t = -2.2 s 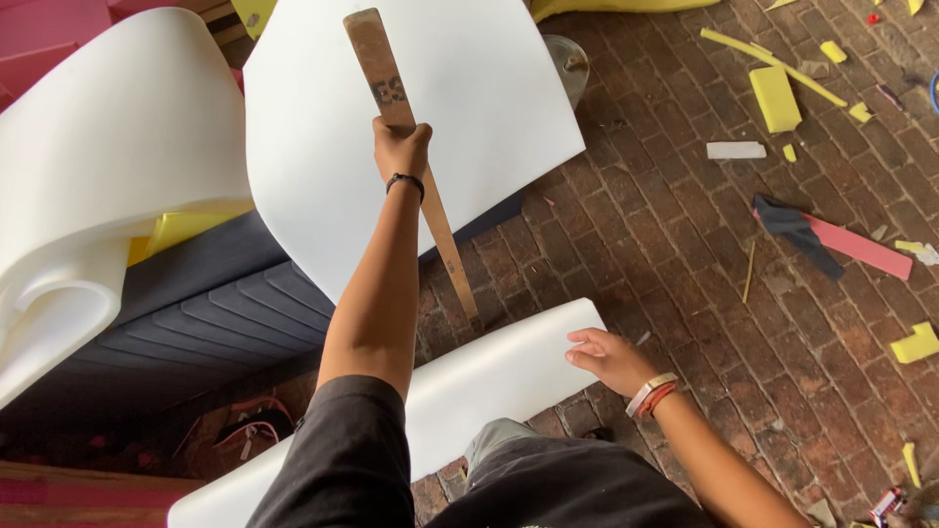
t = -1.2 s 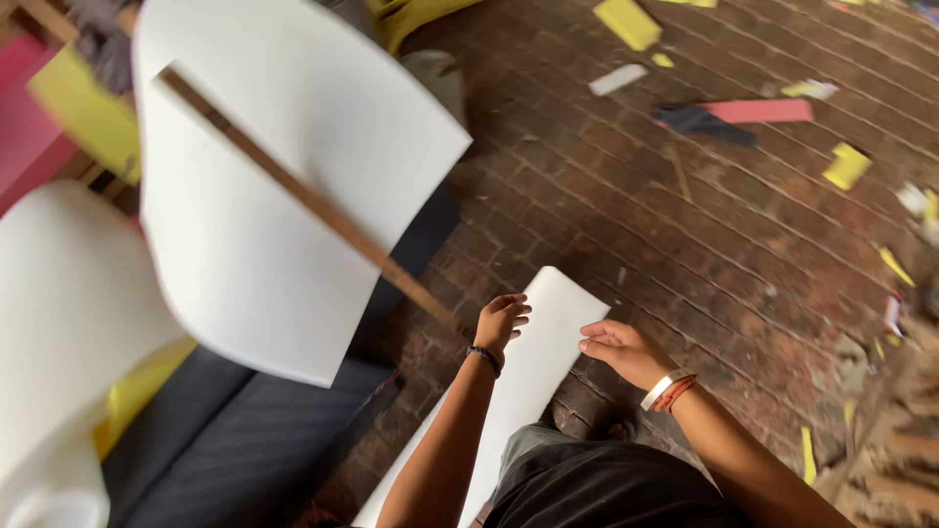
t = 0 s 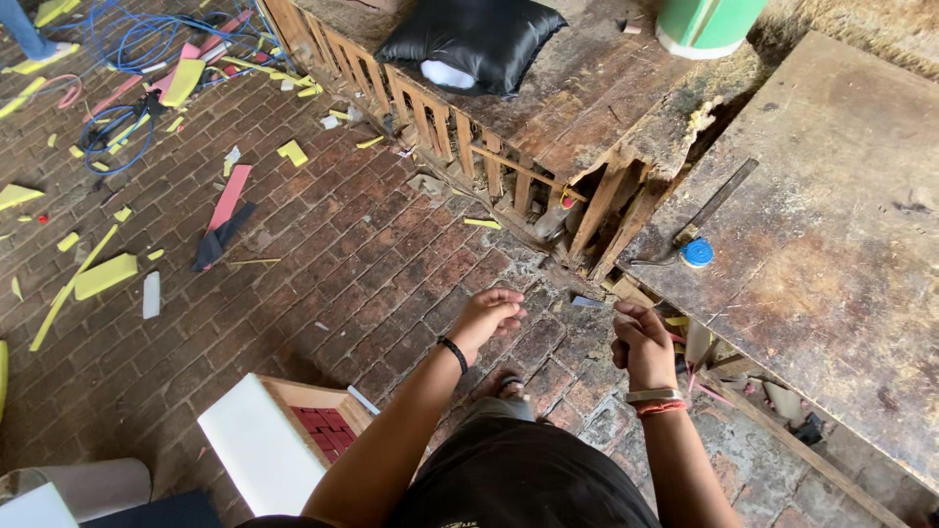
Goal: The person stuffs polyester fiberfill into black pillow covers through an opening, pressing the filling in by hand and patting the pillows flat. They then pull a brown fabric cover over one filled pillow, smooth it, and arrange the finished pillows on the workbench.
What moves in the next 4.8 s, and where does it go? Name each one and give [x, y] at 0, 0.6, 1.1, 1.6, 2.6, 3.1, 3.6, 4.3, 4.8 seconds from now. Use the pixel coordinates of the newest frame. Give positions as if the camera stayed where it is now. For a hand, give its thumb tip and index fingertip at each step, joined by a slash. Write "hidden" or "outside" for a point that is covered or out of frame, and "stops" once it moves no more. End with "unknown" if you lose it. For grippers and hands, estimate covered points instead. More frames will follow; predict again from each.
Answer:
blue tape measure: [697, 254] [697, 254] [695, 290] [703, 280] [707, 238] [674, 231] stops
long metal blade with wrapped handle: [716, 202] [716, 202] [716, 202] [736, 211] [627, 139] [603, 149] [604, 156] stops
left hand: [513, 307]/[519, 301] [561, 281]/[568, 278] [613, 279]/[618, 278] [668, 289]/[671, 265] [578, 203]/[577, 192] [565, 220]/[553, 199] [562, 233]/[561, 212] stops
right hand: [620, 318]/[618, 306] [659, 308]/[654, 307] [665, 322]/[694, 313] [665, 312]/[689, 295] [678, 267]/[695, 258] [651, 263]/[673, 252] stops

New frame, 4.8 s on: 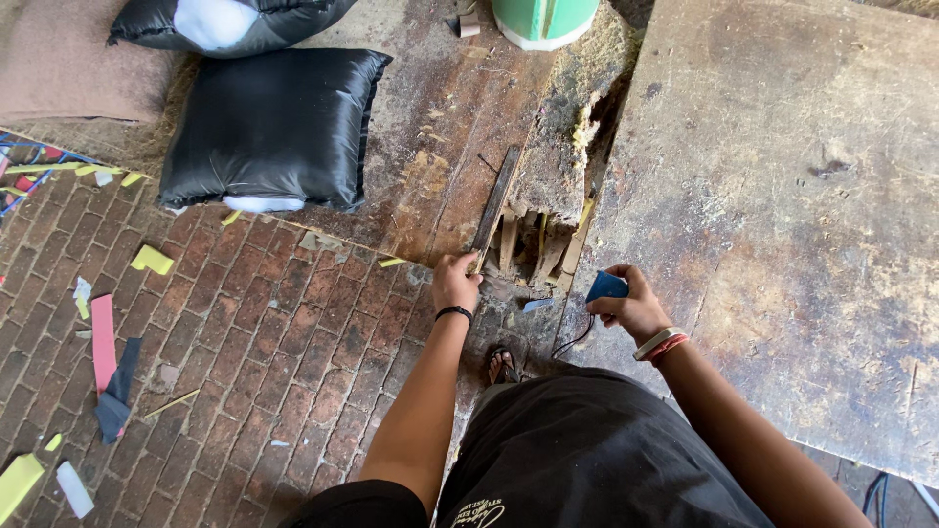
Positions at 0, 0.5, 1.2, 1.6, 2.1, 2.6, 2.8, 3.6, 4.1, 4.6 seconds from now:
blue tape measure: [607, 287] [578, 304] [598, 323] [650, 359] [717, 339] [708, 360] [712, 366] [616, 328] [533, 307] [487, 283]
left hand: [479, 276]/[475, 254] [511, 289]/[509, 294] [552, 322]/[541, 320] [432, 307]/[419, 316] [451, 308]/[445, 313] [580, 333]/[580, 332] [585, 325]/[588, 326] [506, 323]/[509, 326] [396, 339]/[405, 335] [351, 338]/[356, 335]
right hand: [589, 309]/[605, 275] [568, 327]/[568, 284] [602, 339]/[573, 314] [624, 351]/[606, 350] [684, 320]/[679, 326] [683, 340]/[675, 347] [682, 342]/[675, 350] [595, 311]/[591, 328] [501, 286]/[495, 299] [465, 286]/[472, 259]

